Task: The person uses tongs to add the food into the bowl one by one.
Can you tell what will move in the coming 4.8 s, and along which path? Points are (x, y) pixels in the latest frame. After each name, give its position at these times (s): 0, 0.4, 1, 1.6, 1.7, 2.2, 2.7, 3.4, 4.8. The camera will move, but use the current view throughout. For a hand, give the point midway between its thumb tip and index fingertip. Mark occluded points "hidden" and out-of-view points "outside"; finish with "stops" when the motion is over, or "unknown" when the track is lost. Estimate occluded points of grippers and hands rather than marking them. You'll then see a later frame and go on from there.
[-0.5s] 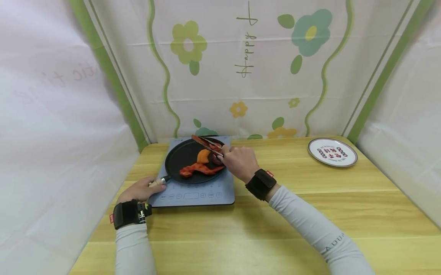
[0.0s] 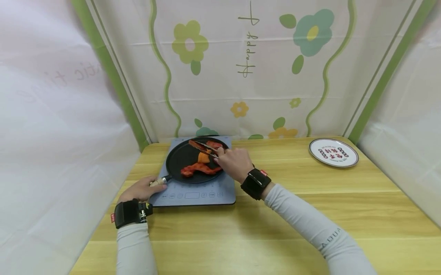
metal tongs: (205, 149) (203, 152) (198, 154) (196, 156) (196, 156) (197, 157) (198, 159) (197, 158) (224, 146)
small reddish-brown chicken wing: (195, 144) (193, 148) (190, 152) (189, 154) (189, 155) (188, 159) stops
right hand: (220, 159) (217, 160) (210, 161) (208, 163) (208, 163) (205, 166) (205, 167) (206, 166) (232, 154)

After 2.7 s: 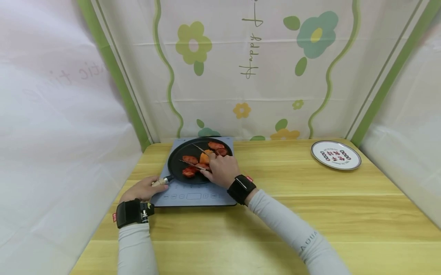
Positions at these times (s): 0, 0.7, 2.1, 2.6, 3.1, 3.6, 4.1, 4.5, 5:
metal tongs: (200, 160) (199, 159) (226, 147) (238, 140) (249, 133) (260, 129) (271, 128) (279, 128) (285, 134)
right hand: (207, 167) (208, 166) (235, 155) (247, 154) (257, 150) (268, 146) (278, 138) (285, 137) (292, 141)

